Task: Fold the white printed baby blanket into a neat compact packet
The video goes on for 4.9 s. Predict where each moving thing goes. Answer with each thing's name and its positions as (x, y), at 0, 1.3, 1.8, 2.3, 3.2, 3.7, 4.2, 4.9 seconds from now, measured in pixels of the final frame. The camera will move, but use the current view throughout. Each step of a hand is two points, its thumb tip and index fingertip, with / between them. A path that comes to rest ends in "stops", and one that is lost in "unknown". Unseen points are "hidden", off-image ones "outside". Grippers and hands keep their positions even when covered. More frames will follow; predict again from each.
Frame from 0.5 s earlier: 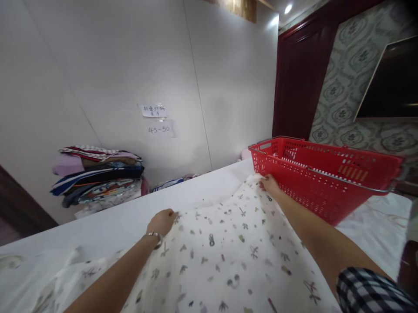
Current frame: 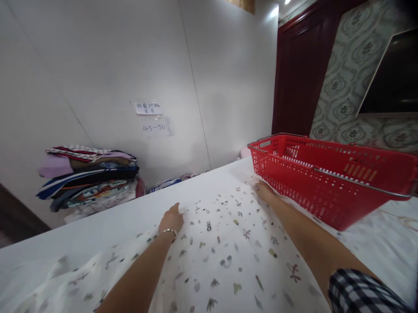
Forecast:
white printed baby blanket: (212, 256) hidden (169, 279) outside outside outside outside outside

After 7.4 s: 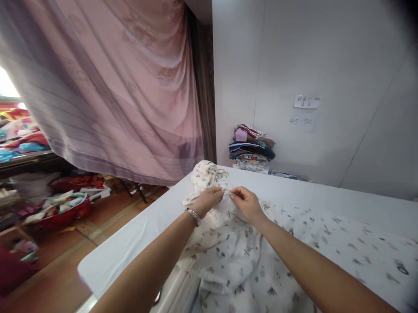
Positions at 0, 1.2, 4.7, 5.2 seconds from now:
white printed baby blanket: (274, 261) (277, 255) (280, 239) (279, 235)
left hand: (228, 190)/(225, 198) (204, 151)/(205, 154) (201, 153)/(197, 157) (198, 152)/(195, 157)
right hand: (231, 196)/(230, 196) (285, 205)/(282, 200) (325, 203)/(320, 204) (335, 196)/(332, 197)

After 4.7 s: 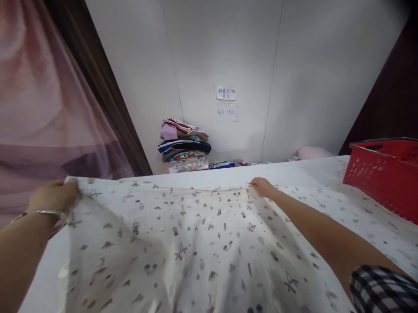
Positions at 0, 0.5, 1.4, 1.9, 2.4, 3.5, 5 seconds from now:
white printed baby blanket: (222, 248) (219, 246) (212, 241) (231, 235) (228, 250) (232, 277) (165, 274)
left hand: (75, 179)/(73, 187) (66, 181)/(66, 189) (104, 179)/(98, 181) unknown
right hand: (253, 186)/(250, 188) (257, 178)/(255, 179) (250, 182)/(247, 182) (248, 186)/(247, 179) (253, 197)/(253, 188) (176, 204)/(178, 202) (90, 208)/(96, 198)

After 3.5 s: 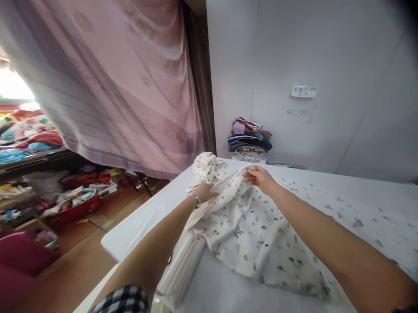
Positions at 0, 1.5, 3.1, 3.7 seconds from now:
white printed baby blanket: (278, 230) (231, 210) (279, 227) (306, 241)
left hand: (218, 195)/(216, 190) (168, 210)/(165, 214) (164, 205)/(164, 209) (218, 258)/(226, 245)
right hand: (247, 171)/(249, 170) (200, 161)/(202, 158) outside/(317, 298) (352, 311)/(337, 297)

